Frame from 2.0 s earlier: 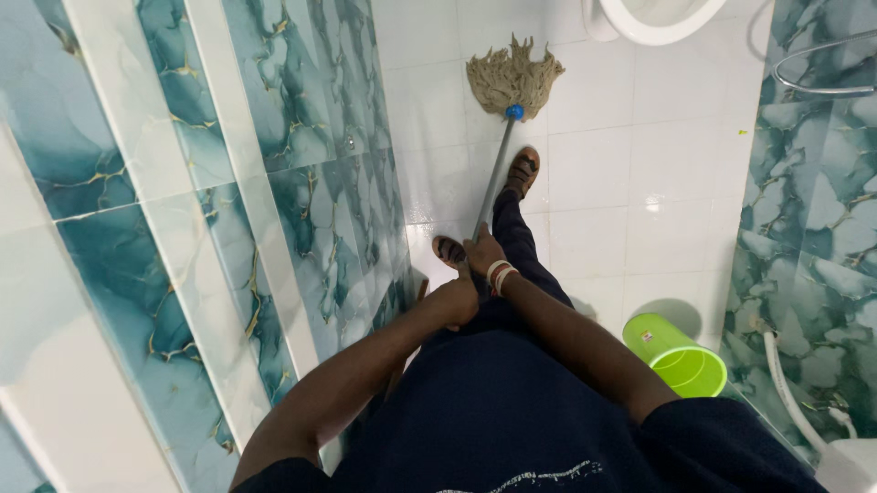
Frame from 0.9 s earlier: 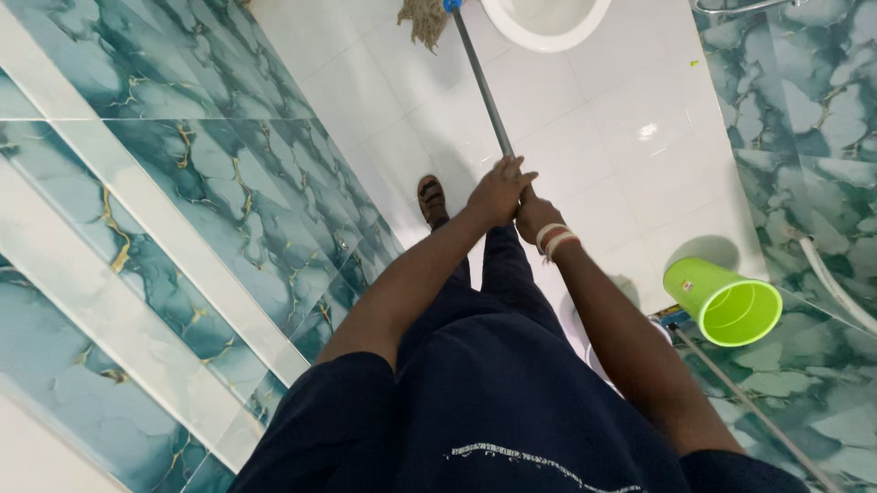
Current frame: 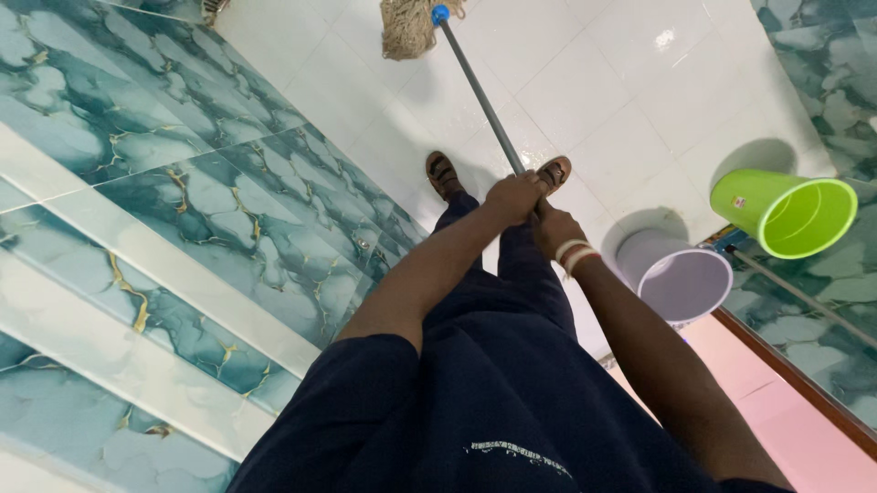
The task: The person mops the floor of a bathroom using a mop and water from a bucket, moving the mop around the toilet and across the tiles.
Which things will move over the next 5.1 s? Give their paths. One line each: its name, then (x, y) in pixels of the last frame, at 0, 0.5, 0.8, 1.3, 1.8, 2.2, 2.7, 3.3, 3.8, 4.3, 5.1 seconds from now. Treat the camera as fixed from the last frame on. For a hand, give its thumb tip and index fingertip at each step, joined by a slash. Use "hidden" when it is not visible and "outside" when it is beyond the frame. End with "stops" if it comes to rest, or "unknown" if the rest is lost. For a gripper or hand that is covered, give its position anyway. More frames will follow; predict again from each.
string mop with grey handle: (460, 58) (466, 75) (561, 162) (641, 215) (654, 67) outside (710, 39) (712, 41) outside outside (692, 63)
left hand: (528, 210)/(536, 191) (533, 195)/(536, 171) (616, 280)/(626, 260) (641, 348)/(651, 327) (616, 217)/(640, 200) (661, 114)/(691, 67) (713, 232)/(715, 218) (743, 232)/(741, 214) (710, 2)/outside (709, 11)/outside (730, 230)/(736, 221)
right hand: (536, 219)/(535, 197) (544, 207)/(543, 181) (625, 295)/(626, 269) (660, 357)/(657, 335) (647, 223)/(644, 209) (683, 97)/(679, 89) (714, 239)/(719, 215) (753, 226)/(751, 206) (720, 13)/outside outside (735, 247)/(742, 214)

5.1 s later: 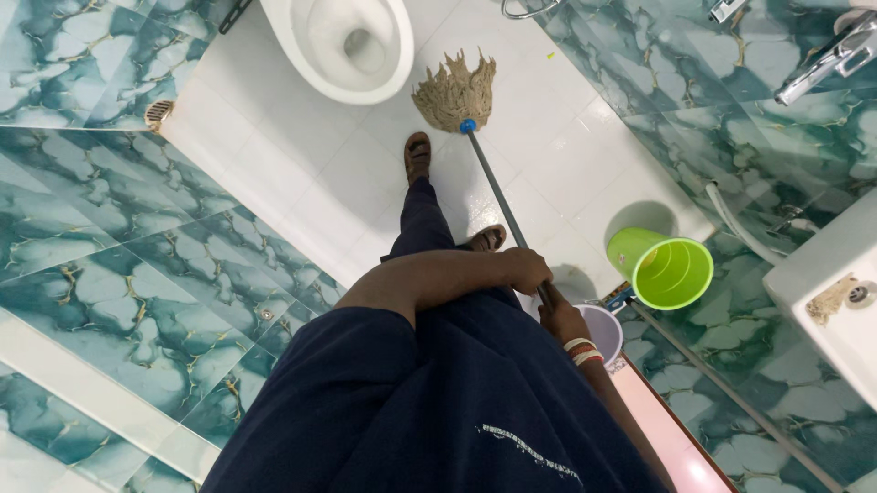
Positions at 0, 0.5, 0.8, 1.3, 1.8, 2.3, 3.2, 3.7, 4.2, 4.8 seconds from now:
string mop with grey handle: (484, 162) (431, 19) outside (450, 70) (494, 209) (473, 112) (477, 122) (510, 254) (501, 176) (489, 106)
left hand: (531, 294)/(540, 286) (473, 170)/(485, 161) (456, 111)/(470, 85) (497, 223)/(515, 199) (523, 339)/(538, 326) (497, 261)/(513, 248) (501, 279)/(527, 253) (530, 383)/(536, 370) (522, 318)/(528, 307) (509, 228)/(511, 215)
right hand: (540, 309)/(547, 279) (476, 186)/(486, 156) (457, 110)/(468, 88) (507, 233)/(514, 208) (539, 350)/(547, 326) (504, 269)/(512, 248) (519, 284)/(529, 259) (541, 395)/(550, 371) (527, 330)/(537, 308) (512, 239)/(517, 223)

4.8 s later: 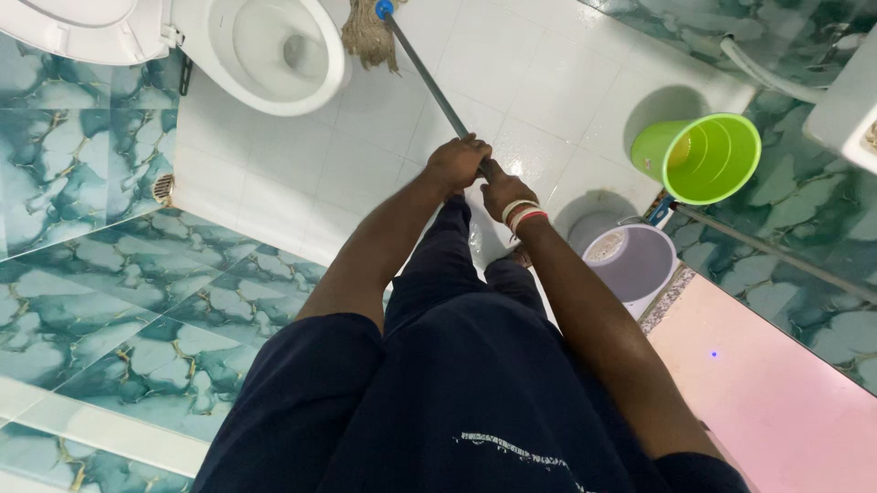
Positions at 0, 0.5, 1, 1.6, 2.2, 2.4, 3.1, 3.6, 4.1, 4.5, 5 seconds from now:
string mop with grey handle: (410, 52) (499, 189) (515, 224) (422, 139) (479, 219) (518, 270) (424, 241) (351, 222) (408, 267) (465, 299) (362, 288)
left hand: (484, 174)/(483, 160) (578, 299)/(585, 286) (595, 332)/(600, 318) (499, 215)/(498, 210) (589, 309)/(591, 292) (634, 364)/(635, 337) (550, 318)/(547, 299) (432, 252)/(434, 243) (547, 317)/(541, 300) (607, 346)/(598, 324) (487, 315)/(483, 304)
right hand: (485, 185)/(487, 166) (589, 317)/(592, 285) (604, 350)/(603, 324) (497, 240)/(503, 222) (602, 335)/(595, 302) (650, 374)/(639, 341) (554, 343)/(542, 311) (435, 281)/(427, 258) (554, 344)/(534, 315) (619, 362)/(593, 335) (498, 336)/(477, 310)

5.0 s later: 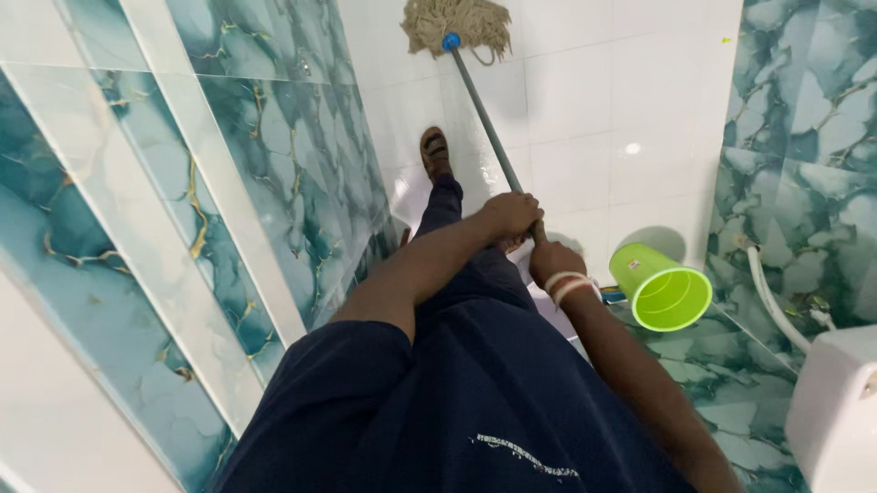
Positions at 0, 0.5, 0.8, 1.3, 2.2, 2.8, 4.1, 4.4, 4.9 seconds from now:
string mop with grey handle: (469, 84) (414, 4) (422, 38) (463, 154) outside (421, 44) outside outside (477, 66)
left hand: (529, 230)/(533, 218) (465, 116)/(469, 108) (502, 188)/(509, 170) (536, 283)/(540, 266) (408, 36)/(417, 28) (505, 214)/(522, 180) (441, 0)/outside (487, 130)/(504, 101) (499, 234)/(522, 222)
right hand: (540, 252)/(541, 217) (470, 141)/(475, 103) (504, 218)/(510, 178) (540, 301)/(539, 264) (411, 56)/(414, 12) (510, 218)/(516, 177) outside (494, 129)/(502, 99) (512, 242)/(524, 225)

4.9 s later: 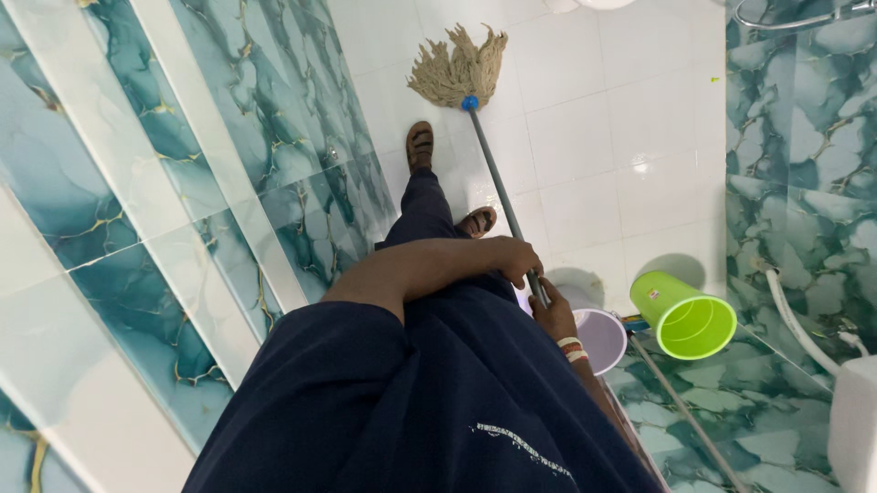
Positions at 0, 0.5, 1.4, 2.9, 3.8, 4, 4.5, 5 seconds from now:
string mop with grey handle: (484, 142) outside (482, 33) (629, 59) (598, 198) (623, 172) (689, 121) (664, 218)
left hand: (518, 286)/(538, 272) (494, 155)/(508, 128) (495, 219)/(523, 200) (552, 156)/(591, 140) (518, 320)/(540, 320) (540, 299)/(559, 296) (610, 216)/(633, 204) (589, 328)/(622, 319)
right hand: (531, 295)/(540, 277) (497, 148)/(509, 135) (510, 220)/(524, 206) (572, 150)/(586, 149) (534, 338)/(545, 331) (551, 316)/(562, 308) (621, 229)/(632, 220) (609, 343)/(619, 328)

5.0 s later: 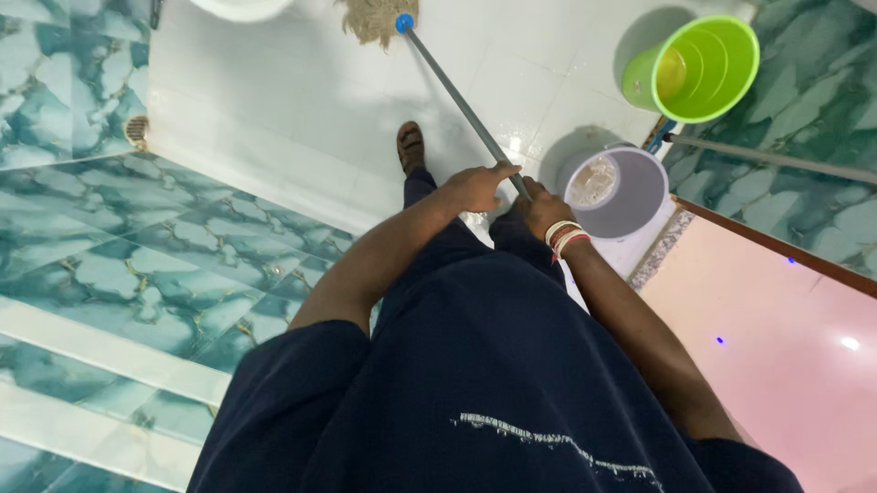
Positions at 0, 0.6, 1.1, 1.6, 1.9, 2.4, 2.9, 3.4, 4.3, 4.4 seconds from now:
string mop with grey handle: (430, 63) (497, 133) outside outside (404, 37) (440, 181) (482, 85) outside (442, 119) (459, 103)
left hand: (496, 203)/(518, 165) (567, 255)/(585, 241) (484, 137)/(491, 125) (442, 99)/(449, 76) (464, 176)/(474, 163) (415, 295)/(436, 290) (411, 213)/(427, 214) (458, 107)/(484, 104) (345, 238)/(373, 231) (356, 223)/(376, 218)
right hand: (517, 199)/(521, 175) (578, 260)/(582, 243) (482, 142)/(488, 130) (441, 97)/(449, 92) (457, 181)/(463, 179) (408, 307)/(428, 299) (401, 225)/(424, 215) (455, 109)/(470, 105) (344, 240)/(371, 239) (351, 228)/(380, 229)

